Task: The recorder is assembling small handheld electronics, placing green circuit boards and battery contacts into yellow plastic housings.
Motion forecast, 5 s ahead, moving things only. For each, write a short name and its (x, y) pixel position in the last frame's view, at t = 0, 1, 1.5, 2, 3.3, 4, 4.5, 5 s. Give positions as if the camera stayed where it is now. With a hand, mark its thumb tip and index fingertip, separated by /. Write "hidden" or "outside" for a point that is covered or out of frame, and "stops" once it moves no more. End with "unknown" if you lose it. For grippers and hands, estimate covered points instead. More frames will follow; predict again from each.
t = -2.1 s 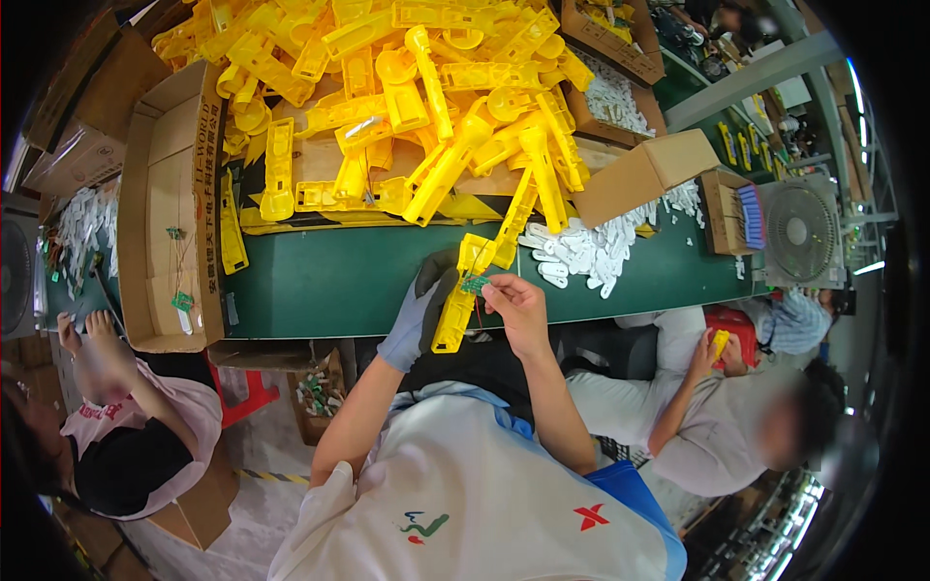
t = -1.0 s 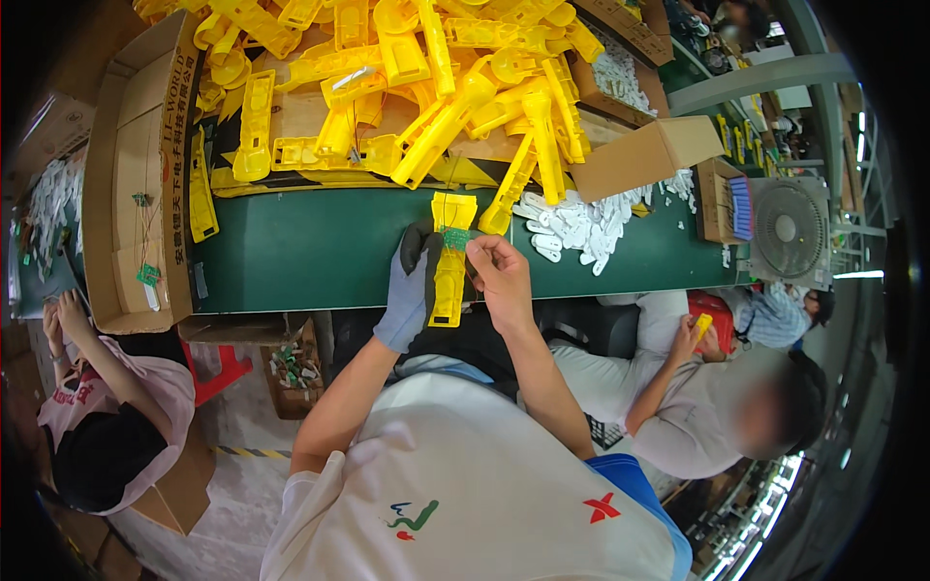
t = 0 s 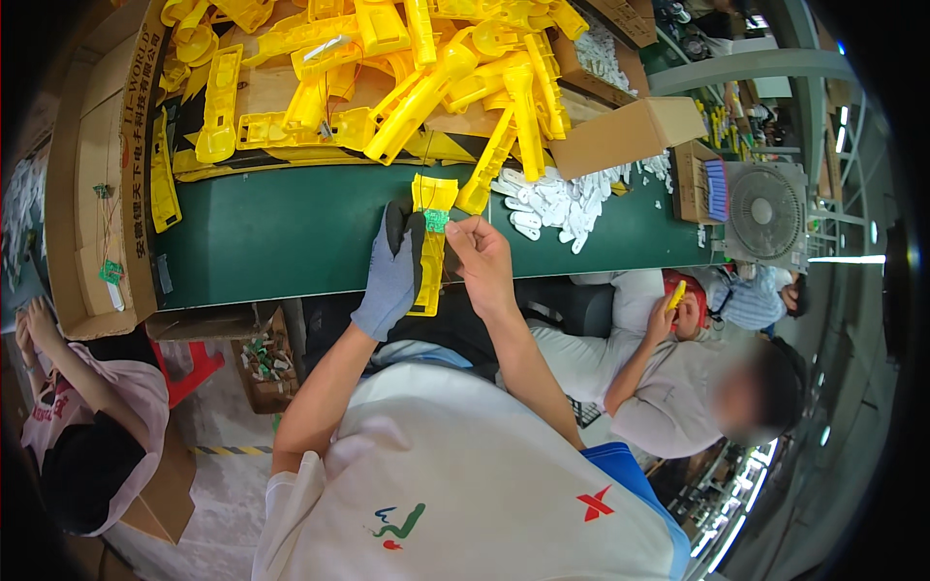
green circuit board with wired battery: (436, 221) (434, 222) (435, 221) (433, 222) (439, 232) (439, 234) (447, 241) (446, 242)
small white plastic piece: hidden hidden hidden hidden (539, 228) (472, 252) (462, 267) (459, 240)
left hand: (421, 222)/(423, 211) (414, 216)/(425, 213) (413, 216)/(424, 220) (408, 222)/(417, 221) (438, 223)/(435, 218) (433, 228)/(428, 208) (442, 236)/(437, 216) (440, 241)/(431, 207)
right hand: (451, 226)/(451, 238) (448, 226)/(451, 237) (447, 228)/(450, 239) (443, 228)/(448, 238) (532, 227)/(537, 223) (467, 254)/(460, 251) (459, 267)/(454, 271) (452, 257)/(458, 227)

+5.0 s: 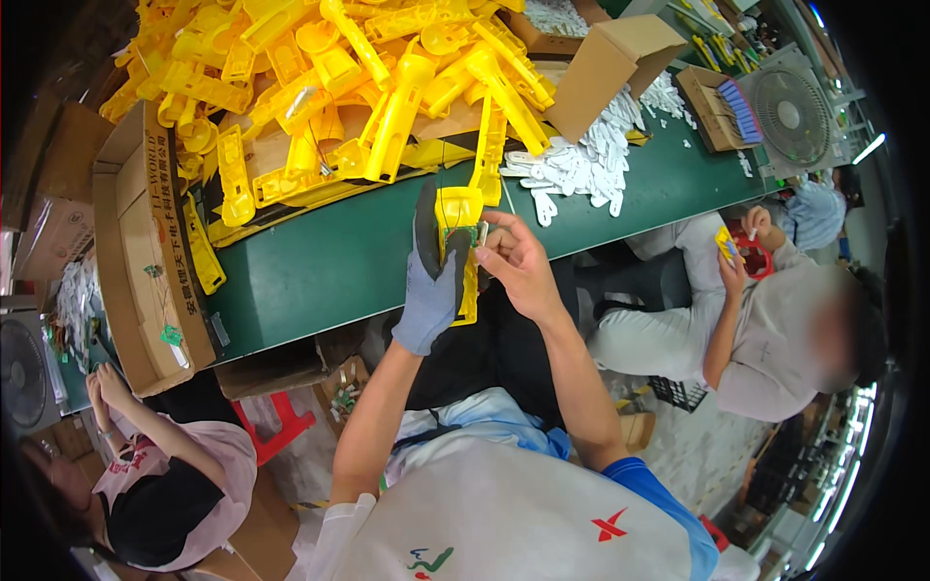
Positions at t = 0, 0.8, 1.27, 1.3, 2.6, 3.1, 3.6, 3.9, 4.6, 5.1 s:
yellow plastic housing: (462, 257) (460, 261) (458, 262) (457, 263) (673, 177) (679, 183) hidden hidden hidden hidden
green circuit board with wired battery: (464, 237) (462, 240) (463, 239) (462, 239) (674, 174) (679, 175) hidden hidden hidden hidden
green circuit board with wired battery: hidden hidden hidden hidden hidden (164, 294) (109, 259) (259, 139) (277, 143) (480, 257)
left hand: (464, 241)/(448, 212) (456, 248)/(450, 231) (452, 249)/(446, 231) (451, 248)/(446, 234) (417, 315)/(408, 276) (182, 295)/(151, 271) (122, 248)/(108, 218) (260, 151)/(242, 126) (272, 78)/(260, 66) (357, 178)/(344, 144)
right hand: (479, 252)/(479, 222) (475, 255)/(474, 223) (472, 257)/(468, 228) (472, 257)/(468, 228) (668, 187)/(684, 172) (623, 220)/(625, 213) (601, 247)/(601, 240) (589, 247)/(588, 240) (516, 268)/(514, 253) (449, 274)/(454, 228)

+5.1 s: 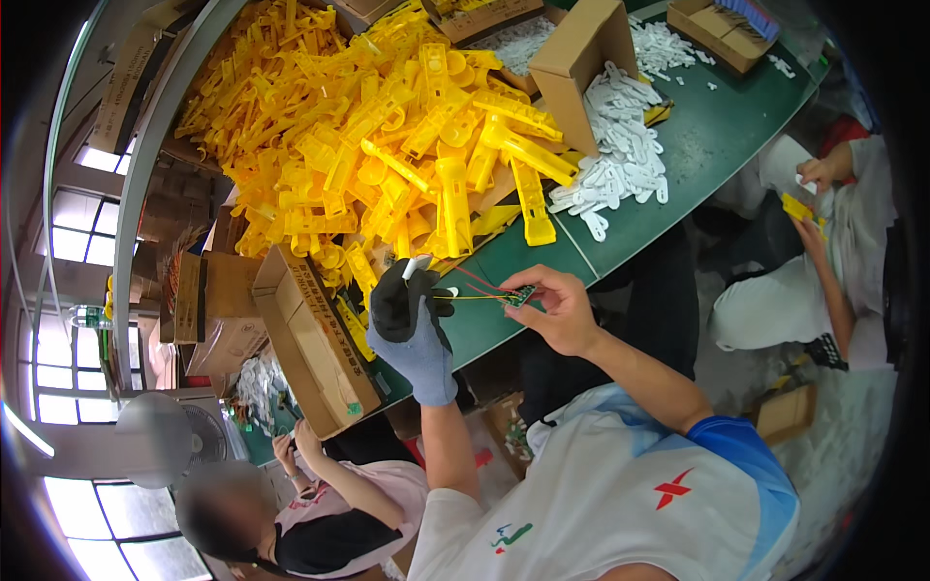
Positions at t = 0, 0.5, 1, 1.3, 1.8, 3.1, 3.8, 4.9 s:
green circuit board with wired battery: (519, 295) (547, 308) (540, 321) (539, 323) (537, 336) (567, 321) (569, 338) (536, 290)
yellow plastic housing: (530, 200) (530, 200) (530, 200) (530, 200) (530, 200) (530, 200) (473, 291) (529, 294)
left hand: (416, 277)/(403, 260) (443, 262)/(435, 247) (458, 247)/(444, 227) (461, 269)/(437, 233) (493, 349)/(479, 293) (541, 310)/(534, 298) (457, 291)/(440, 257) (502, 283)/(520, 260)
right hand: (509, 312)/(501, 279) (541, 317)/(530, 293) (546, 334)/(528, 311) (544, 340)/(533, 320) (533, 326)/(558, 351) (587, 319)/(580, 309) (586, 336)/(583, 328) (546, 288)/(543, 281)

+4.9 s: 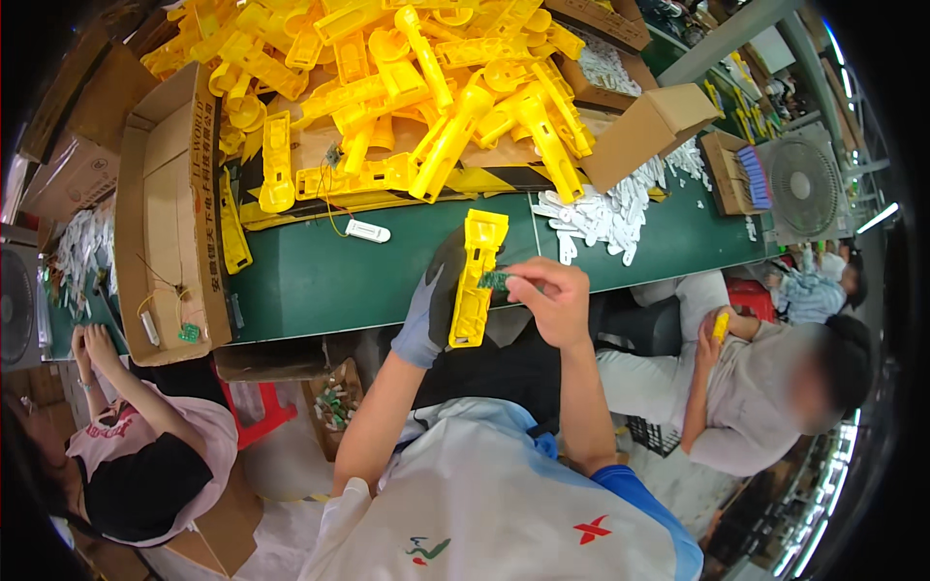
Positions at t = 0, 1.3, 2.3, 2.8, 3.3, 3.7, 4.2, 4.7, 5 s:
green circuit board with wired battery: (494, 280) (489, 259) (476, 260) (469, 255) (482, 262) (487, 268) (481, 265) stops
yellow plastic housing: (475, 279) (485, 282) (489, 284) (481, 282) (482, 285) stops
small white plastic piece: hidden hidden hidden hidden (567, 246) (567, 246) (567, 246) (567, 231) (527, 268)
left hand: (458, 253)/(476, 237) (473, 258)/(478, 244) (456, 259)/(459, 240) (465, 255)/(456, 234) (477, 260)/(475, 244) (480, 270)/(478, 246) (479, 263)/(474, 241) (487, 257)/(476, 228) (481, 258)/(463, 220)
right hand: (507, 284)/(506, 275) (501, 257)/(503, 252) (489, 266)/(491, 273) (484, 267)/(487, 273) (498, 273)/(500, 281) (500, 274)/(501, 283) (534, 263)/(539, 272) (575, 249)/(581, 238) (531, 274)/(538, 281)

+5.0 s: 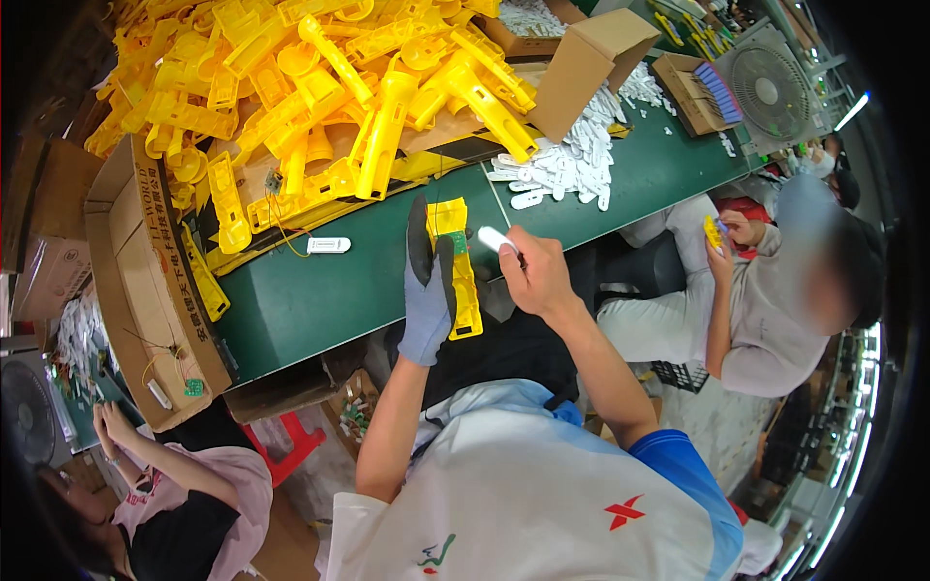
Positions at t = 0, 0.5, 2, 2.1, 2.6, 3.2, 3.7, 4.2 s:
small white plastic piece: (496, 240) (490, 257) (486, 254) (486, 255) (474, 238) stops
left hand: (448, 242)/(422, 208) (449, 246)/(425, 212) (452, 246)/(439, 217) (452, 246)/(441, 217) (450, 250)/(444, 227) (455, 255)/(445, 234) stops
right hand: (504, 245)/(513, 250) (487, 259)/(504, 279) (477, 249)/(479, 247) (476, 251)/(482, 250) (460, 253)/(469, 230) (468, 260)/(467, 231) (470, 259)/(463, 226) (476, 259)/(464, 230)

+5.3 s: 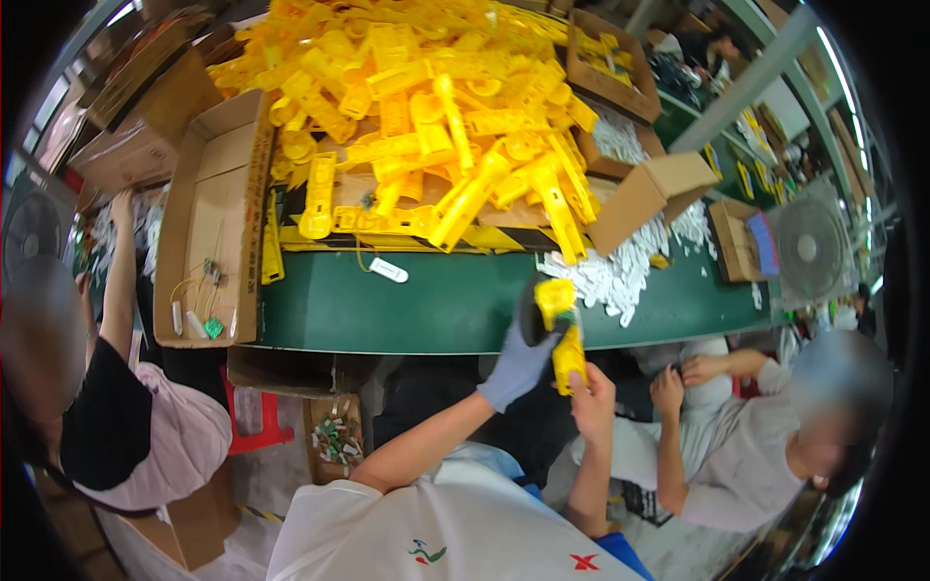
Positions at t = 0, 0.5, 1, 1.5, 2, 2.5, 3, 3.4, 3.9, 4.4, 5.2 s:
green circuit board with wired battery: (561, 320) (701, 291) hidden hidden hidden hidden hidden hidden hidden hidden hidden
green circuit board with wired battery: (368, 200) (368, 200) (336, 218) (453, 358) (452, 350) (496, 365) (492, 369) (465, 331) (463, 308) (441, 375) (460, 296)
yellow plastic housing: (564, 337) (701, 302) (696, 301) hidden hidden hidden hidden hidden hidden hidden hidden
yellow plastic housing: (469, 202) (469, 202) (469, 202) (469, 202) (469, 202) (469, 202) (442, 235) (445, 323) (458, 328) (447, 312) (459, 316)
left hand: (560, 327)/(535, 281) (369, 248)/(327, 221) (324, 241)/(322, 224) (418, 328)/(432, 346) (426, 356)/(427, 341) (456, 268)/(454, 236) (447, 264)/(431, 203) (425, 318)/(446, 307) (437, 314)/(457, 306) (431, 312)/(441, 291) (442, 304)/(459, 292)
right hand: (576, 372)/(570, 363) (702, 324)/(695, 327) (664, 330)/(675, 324) (468, 366)/(475, 351) (465, 362)/(462, 352) (506, 374)/(509, 364) (503, 373)/(504, 365) (476, 337)/(471, 329) (474, 311)/(471, 303) (462, 370)/(459, 362) (475, 299)/(473, 293)

